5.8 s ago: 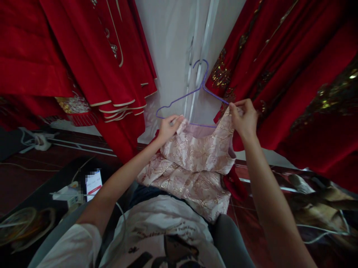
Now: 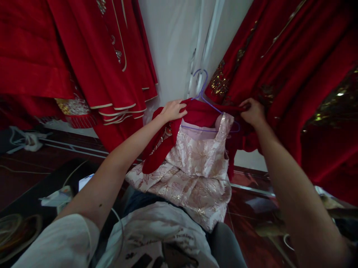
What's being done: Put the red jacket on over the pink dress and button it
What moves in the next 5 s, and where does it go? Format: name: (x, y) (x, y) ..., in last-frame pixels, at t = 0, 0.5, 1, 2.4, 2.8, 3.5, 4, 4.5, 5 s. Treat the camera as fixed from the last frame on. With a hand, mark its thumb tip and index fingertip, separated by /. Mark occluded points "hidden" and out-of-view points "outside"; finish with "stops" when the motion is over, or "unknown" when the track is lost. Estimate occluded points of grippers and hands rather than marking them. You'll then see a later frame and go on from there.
pink brocade dress: (191, 170) (192, 171) (181, 186) stops
red jacket with jeweled buttons: (193, 118) (197, 121) (192, 131) (191, 137) (191, 136) (191, 138) (193, 139) (190, 138) (193, 140)
purple clothes hanger: (200, 103) (201, 102) (198, 95) stops
left hand: (185, 111)/(184, 110) (186, 112)/(184, 112) (184, 114)/(183, 113) (189, 133)/(190, 131) (189, 132)/(191, 131) (192, 133)/(194, 132) (194, 134)/(195, 134) (186, 139)/(188, 144) (185, 142)/(190, 150)
right hand: (241, 112)/(240, 106) (251, 134)/(253, 121) (197, 136)/(199, 131) (197, 134)/(195, 129) (197, 131)/(195, 127) (197, 131)/(197, 126) (196, 131)/(196, 126) (196, 142)/(199, 142) (205, 148)/(209, 146)

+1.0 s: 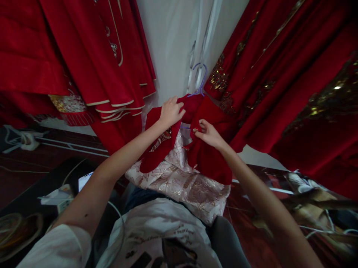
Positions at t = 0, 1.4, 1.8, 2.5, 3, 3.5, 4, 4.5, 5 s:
red jacket with jeweled buttons: (191, 128) (191, 134) (191, 133) (191, 135) (192, 136) (190, 135) (193, 137) (190, 136) (189, 132)
left hand: (183, 111)/(182, 110) (189, 130)/(190, 128) (188, 129)/(191, 128) (192, 130)/(194, 129) (194, 131)/(195, 131) (185, 137)/(188, 141) (184, 139)/(190, 147) (178, 140)/(176, 140) (173, 139)/(171, 134)
right hand: (197, 133)/(199, 128) (197, 130)/(195, 126) (197, 128)/(195, 124) (196, 127)/(197, 123) (196, 128)/(196, 123) (195, 139)/(199, 139) (205, 145)/(209, 143) (181, 151)/(187, 147) (180, 138)/(184, 136)

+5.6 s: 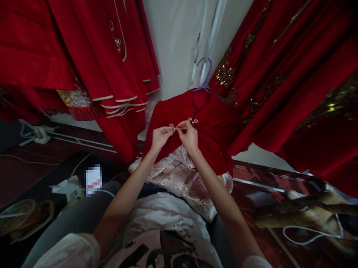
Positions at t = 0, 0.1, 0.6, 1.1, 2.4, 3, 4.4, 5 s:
left hand: (176, 131)/(174, 129) (175, 131)/(173, 129) (161, 147)/(161, 146) (171, 158)/(167, 150) (179, 155)/(178, 152) (177, 155)/(177, 152) (178, 149)/(176, 146) (175, 131)/(175, 131)
right hand: (179, 128)/(179, 127) (179, 128)/(179, 127) (193, 153)/(192, 154) (186, 155)/(187, 150) (182, 152)/(183, 149) (181, 154)/(181, 151) (182, 158)/(185, 157) (186, 159)/(188, 158)

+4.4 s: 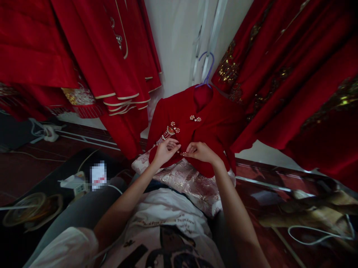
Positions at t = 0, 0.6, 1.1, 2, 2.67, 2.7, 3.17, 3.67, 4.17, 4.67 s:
pink brocade dress: (185, 180) (185, 180) (185, 180) (185, 180) (185, 180) (185, 180) (185, 180) (185, 180) (193, 159) (190, 165)
red jacket with jeweled buttons: (193, 130) (196, 131) (194, 131) (197, 132) (193, 132) (192, 132) (196, 103) (150, 144) stops
left hand: (180, 146)/(178, 143) (176, 128)/(177, 128) (177, 127)/(178, 129) (198, 122)/(199, 121) (186, 114)/(191, 104) (183, 113)/(187, 102) (162, 100)/(165, 99) (161, 102)/(166, 105) (172, 96)/(166, 105) (168, 123)/(166, 129)
right hand: (184, 155)/(187, 154) (187, 156)/(190, 155) (188, 156)/(190, 154) (201, 153)/(198, 149) (190, 104)/(210, 101) (191, 105)/(212, 104) (232, 101)/(236, 104) (242, 98)/(238, 114) (250, 109)/(249, 110) (239, 137)/(237, 138)

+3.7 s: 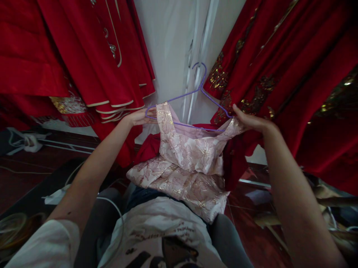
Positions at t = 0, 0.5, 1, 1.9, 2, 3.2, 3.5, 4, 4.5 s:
pink brocade dress: (187, 162) (190, 165) (186, 171) (190, 171) (190, 170) (187, 166) stops
left hand: (157, 109)/(161, 112) (167, 104)/(162, 112) (164, 130)/(162, 135) (185, 137)/(184, 138) (185, 137)/(183, 138) (144, 122)/(145, 124) (149, 112)/(151, 112) (148, 111)/(148, 112) (159, 105)/(159, 105)
right hand: (232, 105)/(230, 119) (240, 114)/(239, 116) (231, 141)/(230, 142) unknown

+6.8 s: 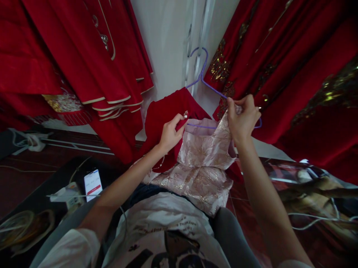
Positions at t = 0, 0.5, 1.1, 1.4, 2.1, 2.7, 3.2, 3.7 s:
red jacket with jeweled buttons: (167, 118) (173, 114) (188, 106) (191, 105) (192, 113) (194, 118) (193, 123) (191, 124)
left hand: (187, 124)/(185, 123) (172, 130)/(171, 132) (175, 113)/(173, 109) (173, 113)/(172, 110) (176, 117)/(173, 113) (185, 125)/(186, 125) (188, 126)/(187, 123) (188, 128)/(191, 123)
right hand: (229, 100)/(232, 105) (215, 107)/(214, 115) (223, 104)/(226, 97) (239, 104)/(238, 97) (202, 130)/(203, 125) (205, 132)/(202, 119) (199, 128)/(197, 121) (196, 123)/(195, 118)

